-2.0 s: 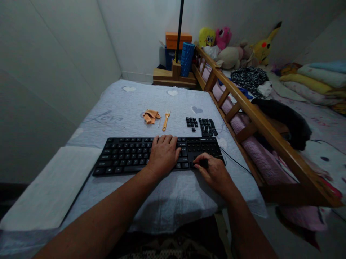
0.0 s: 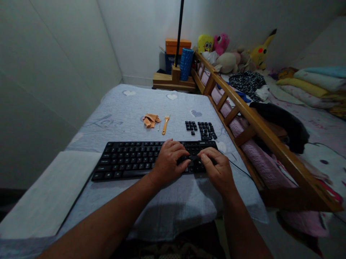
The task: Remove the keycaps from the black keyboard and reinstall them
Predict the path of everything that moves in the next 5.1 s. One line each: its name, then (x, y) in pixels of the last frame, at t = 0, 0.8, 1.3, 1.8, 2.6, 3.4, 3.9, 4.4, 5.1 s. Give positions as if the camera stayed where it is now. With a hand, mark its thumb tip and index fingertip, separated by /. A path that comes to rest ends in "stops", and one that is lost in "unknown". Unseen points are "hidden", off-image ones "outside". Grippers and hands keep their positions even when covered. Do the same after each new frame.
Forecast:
wire keycap puller with black handle: (208, 155) (202, 145) (192, 132) (190, 130) (219, 133) (213, 171) (210, 176) (209, 180) (207, 183)
black keycap: (194, 158) (196, 145) (189, 136) stops
left hand: (188, 160)/(189, 157) (186, 154)/(187, 149) (182, 156)/(181, 147) stops
right hand: (202, 155)/(199, 159) (197, 147)/(193, 144) (192, 137)/(189, 135) (191, 137)/(189, 135) (221, 123)/(211, 130) (204, 170)/(205, 169) (202, 173)/(201, 176) (200, 176)/(201, 180) (201, 177)/(200, 179)

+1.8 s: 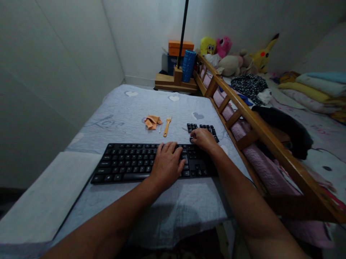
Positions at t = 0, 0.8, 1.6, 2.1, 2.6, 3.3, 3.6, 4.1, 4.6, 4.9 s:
wire keycap puller with black handle: (191, 133) (223, 137) (216, 176) (213, 181) (211, 186) (209, 189) (213, 187) (212, 179) (211, 170) (211, 173)
right hand: (192, 140)/(190, 138) (224, 127)/(214, 134) (206, 175)/(207, 174) (204, 178)/(203, 181) (202, 181)/(203, 185) (203, 182)/(202, 185) (207, 181)/(206, 185) (206, 177)/(205, 179) (204, 171)/(204, 172) (204, 175)/(203, 173)

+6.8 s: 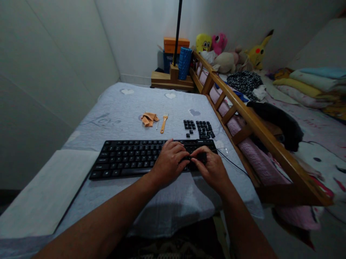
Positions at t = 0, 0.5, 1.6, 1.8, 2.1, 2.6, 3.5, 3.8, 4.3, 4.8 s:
wire keycap puller with black handle: (202, 156) (204, 153) (200, 156) (203, 153) (204, 153) (204, 155) (198, 152) (202, 138) (195, 133) (195, 133)
black keycap: (190, 159) (190, 156) (188, 157) (188, 157) (188, 156) (189, 156) (187, 154) (195, 138) (192, 135) (192, 135)
left hand: (189, 161)/(190, 157) (188, 159)/(190, 156) (185, 160)/(187, 156) (186, 160)/(188, 157) (185, 159)/(187, 156) (184, 157)/(187, 155) (185, 156)/(187, 153) (182, 151)/(183, 145) stops
right hand: (194, 158)/(193, 158) (195, 156)/(195, 156) (193, 156)/(191, 156) (194, 154)/(194, 154) (193, 154)/(194, 154) (194, 154)/(194, 153) (191, 156)/(187, 152) (197, 140)/(194, 138) (194, 137)/(192, 135) (195, 138)/(192, 135)

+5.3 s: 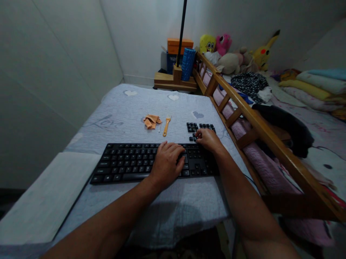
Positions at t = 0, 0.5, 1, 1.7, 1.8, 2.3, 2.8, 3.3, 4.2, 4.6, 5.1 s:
wire keycap puller with black handle: (198, 136) (198, 136) (198, 136) (198, 136) (199, 136) (223, 144) (222, 167) (217, 179) (220, 181) (219, 180) (220, 177)
left hand: (183, 157)/(186, 153) (183, 157)/(186, 154) (183, 158)/(187, 155) (183, 158)/(187, 155) (183, 158)/(187, 155) (184, 159)/(187, 155) (188, 165)/(190, 159) stops
right hand: (198, 141)/(196, 138) (199, 141)/(197, 139) (199, 141)/(197, 140) (198, 140)/(194, 138) (198, 140)/(194, 139) (225, 133)/(216, 143) (213, 166)/(213, 168) (207, 177)/(208, 177) (213, 178)/(212, 179) (211, 177)/(210, 178) (212, 174)/(210, 176)

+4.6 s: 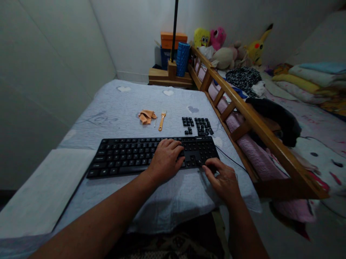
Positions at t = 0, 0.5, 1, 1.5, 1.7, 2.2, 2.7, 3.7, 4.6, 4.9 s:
wire keycap puller with black handle: (212, 168) (213, 166) (211, 167) (210, 161) (211, 159) (212, 156) (205, 155) (203, 155) (203, 136) (200, 128)
black keycap: (200, 163) (200, 163) (200, 163) (200, 163) (199, 163) (199, 162) (192, 159) (191, 154) (196, 137) (195, 130)
left hand: (184, 157)/(185, 151) (183, 157)/(185, 151) (183, 157)/(186, 151) (184, 157)/(185, 151) (184, 157)/(185, 151) (184, 158)/(185, 151) (191, 164)/(190, 153) (188, 158)/(189, 155) (186, 156)/(187, 151) (185, 155)/(186, 151)
right hand: (205, 166)/(204, 167) (206, 164)/(205, 166) (204, 167)/(203, 166) (204, 163)/(202, 162) (204, 161)/(202, 161) (204, 159)/(203, 160) (197, 157)/(195, 157) (198, 154)/(191, 153) (199, 138)/(196, 135) (198, 131)/(196, 129)

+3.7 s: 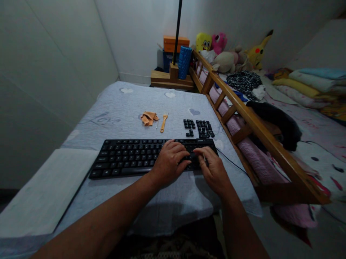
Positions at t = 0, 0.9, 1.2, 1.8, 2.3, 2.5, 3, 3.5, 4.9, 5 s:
wire keycap puller with black handle: (204, 158) (204, 138) (201, 130) (199, 130) (198, 130) (200, 130) (191, 132) (190, 131) (194, 137) (194, 137)
black keycap: (193, 156) (198, 139) (197, 132) (195, 134) (195, 134) (195, 133) hidden hidden hidden hidden
left hand: (190, 160)/(190, 158) (188, 158)/(189, 153) (186, 157)/(188, 154) (185, 157)/(188, 154) (185, 157)/(188, 155) (185, 156)/(187, 155) (185, 156)/(187, 155) (185, 156)/(187, 155) (170, 143)/(175, 141) (167, 141)/(172, 139)
right hand: (200, 157)/(193, 155) (200, 140)/(197, 138) (199, 133)/(197, 131) (198, 134)/(196, 132) (197, 134)/(195, 132) (198, 134)/(196, 131) (189, 136)/(187, 133) (189, 134)/(187, 133) (196, 128)/(191, 135) unknown

